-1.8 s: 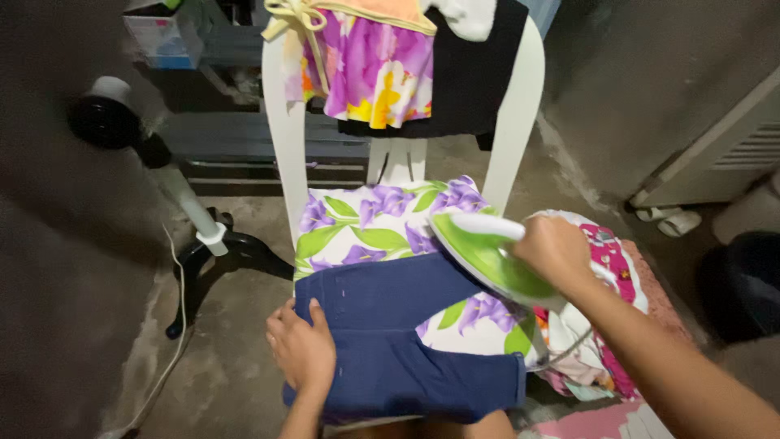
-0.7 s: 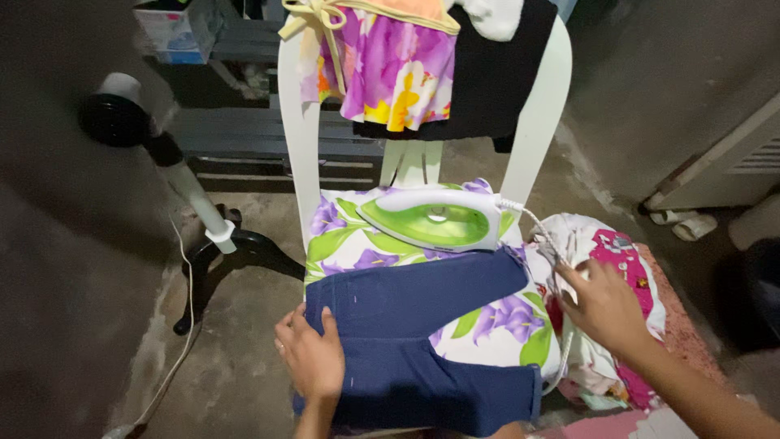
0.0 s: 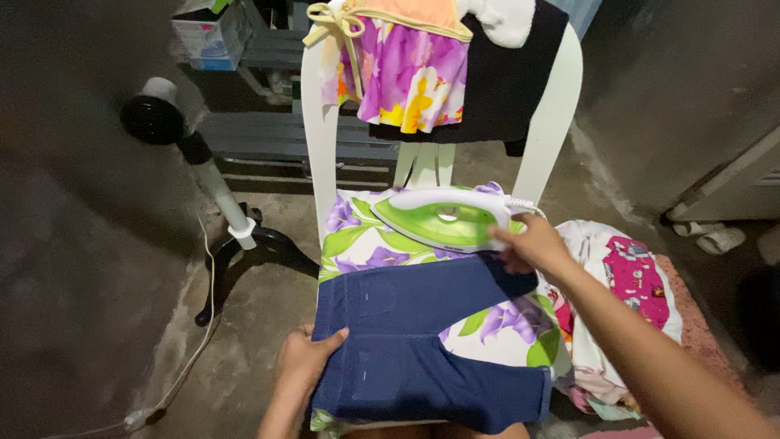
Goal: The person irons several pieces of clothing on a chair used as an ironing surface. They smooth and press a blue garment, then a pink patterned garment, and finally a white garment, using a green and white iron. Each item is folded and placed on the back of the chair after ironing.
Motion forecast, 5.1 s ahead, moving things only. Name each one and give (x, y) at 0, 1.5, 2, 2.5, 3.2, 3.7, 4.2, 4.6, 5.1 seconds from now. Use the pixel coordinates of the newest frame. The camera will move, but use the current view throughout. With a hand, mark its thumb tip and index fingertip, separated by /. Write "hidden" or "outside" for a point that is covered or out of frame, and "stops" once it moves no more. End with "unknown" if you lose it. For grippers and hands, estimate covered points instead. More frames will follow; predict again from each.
navy blue pants: (420, 335) (506, 207) (489, 231) (451, 312) (454, 302) (448, 301) (442, 315) (453, 308) (447, 315)
left hand: (344, 332)/(332, 336) (607, 103)/(575, 55) (430, 119)/(423, 126) (342, 279)/(323, 285) (348, 239)/(332, 251) (358, 250)/(331, 254) (335, 309)/(316, 333) (424, 323)/(408, 279) (422, 341)/(412, 289)
right hand: (497, 232)/(507, 223) (481, 263)/(481, 238) (559, 283)/(538, 278) (550, 288)/(558, 308) (556, 291)/(563, 310) (545, 311)/(565, 317) (530, 268)/(547, 272) (538, 257)/(542, 271) (531, 276)/(553, 277)

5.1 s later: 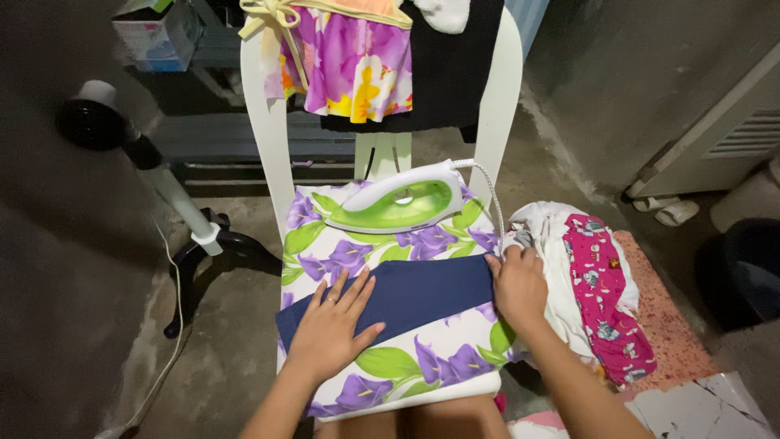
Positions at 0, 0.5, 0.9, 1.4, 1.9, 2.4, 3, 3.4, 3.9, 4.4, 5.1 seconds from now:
green and white iron: (399, 201) (399, 201) (388, 205) (422, 191) (434, 309) (420, 321) (512, 309) (517, 302) (398, 316) (412, 297) (331, 339)
left hand: (381, 328)/(369, 279) (381, 328)/(366, 280) (375, 324)/(361, 280) (353, 311)/(345, 284) (335, 304)/(324, 280) (333, 304)/(322, 281) (333, 307)/(317, 283) (332, 308)/(316, 286) (297, 308)/(273, 323) (287, 314)/(282, 325) (293, 308)/(261, 277)
right hand: (485, 256)/(507, 256) (443, 287)/(444, 252) (378, 204)/(383, 169) (402, 174)/(419, 156) (425, 278)/(438, 262) (416, 307)/(422, 278) (508, 271)/(519, 255) (514, 264)/(526, 251) (389, 300)/(400, 275) (388, 267)/(398, 246) (314, 329)/(322, 301)

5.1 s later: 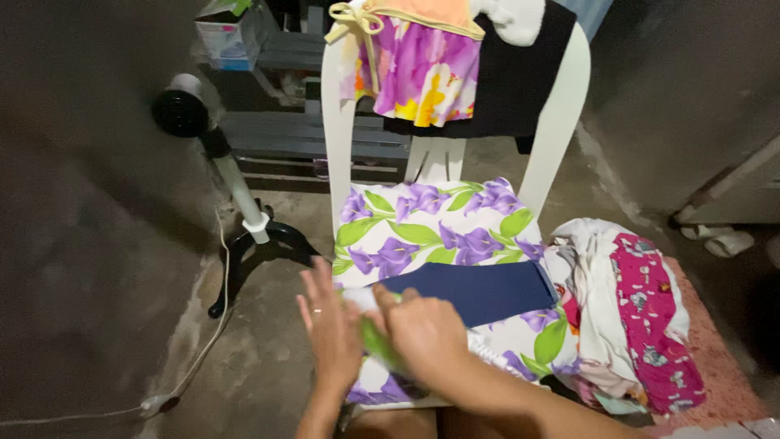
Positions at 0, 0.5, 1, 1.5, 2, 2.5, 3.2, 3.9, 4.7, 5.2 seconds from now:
green and white iron: (384, 329) (468, 302) (544, 297) (544, 323) (511, 332) (594, 277) (472, 221) (486, 223) stops
navy blue pants: (445, 293) (445, 293) (445, 293) (445, 293) (445, 293) (445, 293) (445, 293) (463, 298) (481, 291) (472, 292)
left hand: (353, 295)/(324, 262) (375, 308)/(345, 275) (374, 308)/(351, 279) (374, 311)/(353, 282) (376, 315)/(360, 282) (358, 359)/(372, 309) (351, 361)/(363, 324) (359, 353)/(364, 328) (345, 264)/(347, 264) (368, 277)/(351, 263)
right hand: (374, 316)/(382, 291) (462, 271)/(470, 254) (542, 271)/(554, 250) (550, 292)/(558, 275) (515, 308)/(518, 281) (585, 251)/(600, 233) (498, 225)/(490, 207) (567, 309)/(566, 296) (594, 272)/(583, 264) (553, 280)/(565, 278)

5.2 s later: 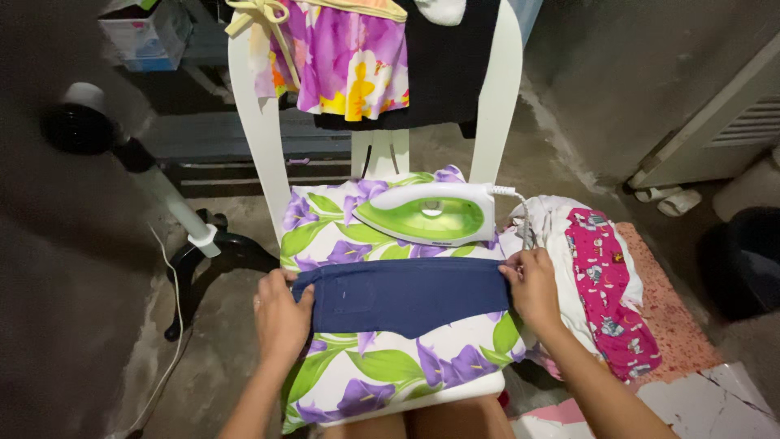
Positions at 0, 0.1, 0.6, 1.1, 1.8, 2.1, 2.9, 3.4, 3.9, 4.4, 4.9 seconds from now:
green and white iron: (429, 215) (429, 215) (429, 215) (422, 212) (445, 278) (405, 300) (520, 285) (528, 292) (538, 295) (484, 298) (367, 325)
left hand: (311, 287)/(291, 275) (309, 285)/(290, 275) (310, 284)/(313, 267) (437, 313)/(423, 269) (329, 280)/(317, 259) (322, 277)/(308, 256) (321, 278)/(289, 264) (316, 279)/(279, 270) (308, 278)/(286, 279) (301, 276)/(290, 280) (294, 279)/(289, 283)
right hand: (502, 265)/(513, 261) (505, 260)/(516, 259) (500, 251)/(510, 252) (422, 210)/(429, 175) (441, 253)/(460, 245) (406, 294)/(418, 272) (526, 248)/(540, 236) (536, 254)/(551, 243) (540, 256)/(554, 248) (485, 293)/(476, 261) (361, 316)/(365, 284)

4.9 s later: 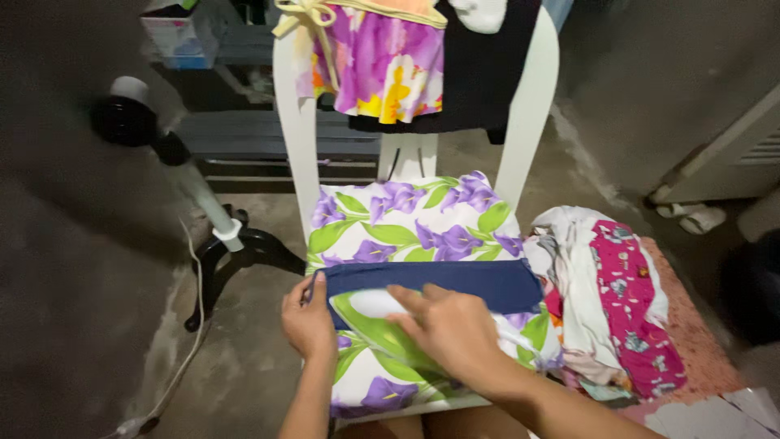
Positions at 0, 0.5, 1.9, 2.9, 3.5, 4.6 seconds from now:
green and white iron: (392, 327) (351, 314) (376, 325) (491, 293) (551, 298) (473, 317)
left hand: (321, 278)/(315, 282) (293, 287)/(270, 282) (327, 277)/(318, 289) (321, 279)/(314, 293) (317, 280)/(311, 292) (313, 283)/(307, 296)
right hand: (393, 317)/(396, 286) (354, 295)/(357, 268) (382, 300)/(388, 269) (488, 273)/(504, 251) (555, 275)/(569, 257) (474, 318)/(481, 288)

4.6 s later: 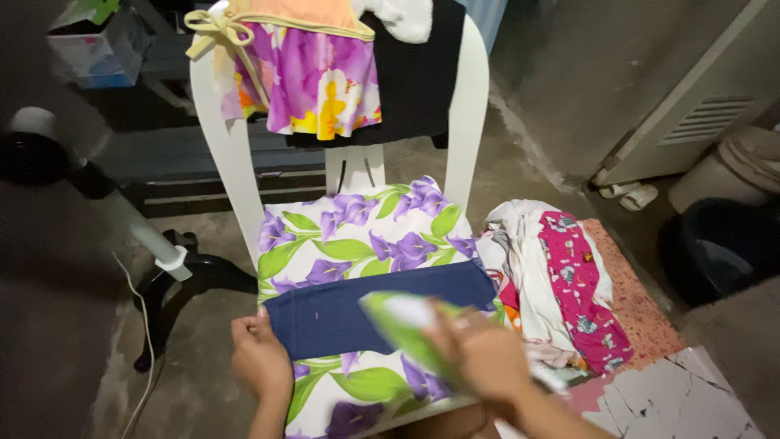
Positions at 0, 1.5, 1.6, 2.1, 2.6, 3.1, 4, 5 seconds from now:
green and white iron: (420, 337) (428, 198) stops
navy blue pants: (372, 305) (396, 142) (478, 135) (400, 46) (383, 62) stops
pink patterned garment: (580, 290) (580, 290) (580, 290) (580, 290) (580, 290) (576, 284) (590, 325) (450, 308)
left hand: (262, 312)/(258, 326) (409, 147)/(400, 108) (459, 142)/(465, 46) (405, 123)/(385, 56) (520, 152)/(513, 122) (553, 307)/(537, 308) (568, 285)/(566, 259) (410, 153)/(406, 168)
right hand: (428, 332)/(433, 300) (349, 245)/(364, 210) (367, 176)/(393, 130) outside (505, 112)/(483, 120) (553, 327)/(568, 324) (616, 310)/(605, 304) (460, 174)/(450, 148)

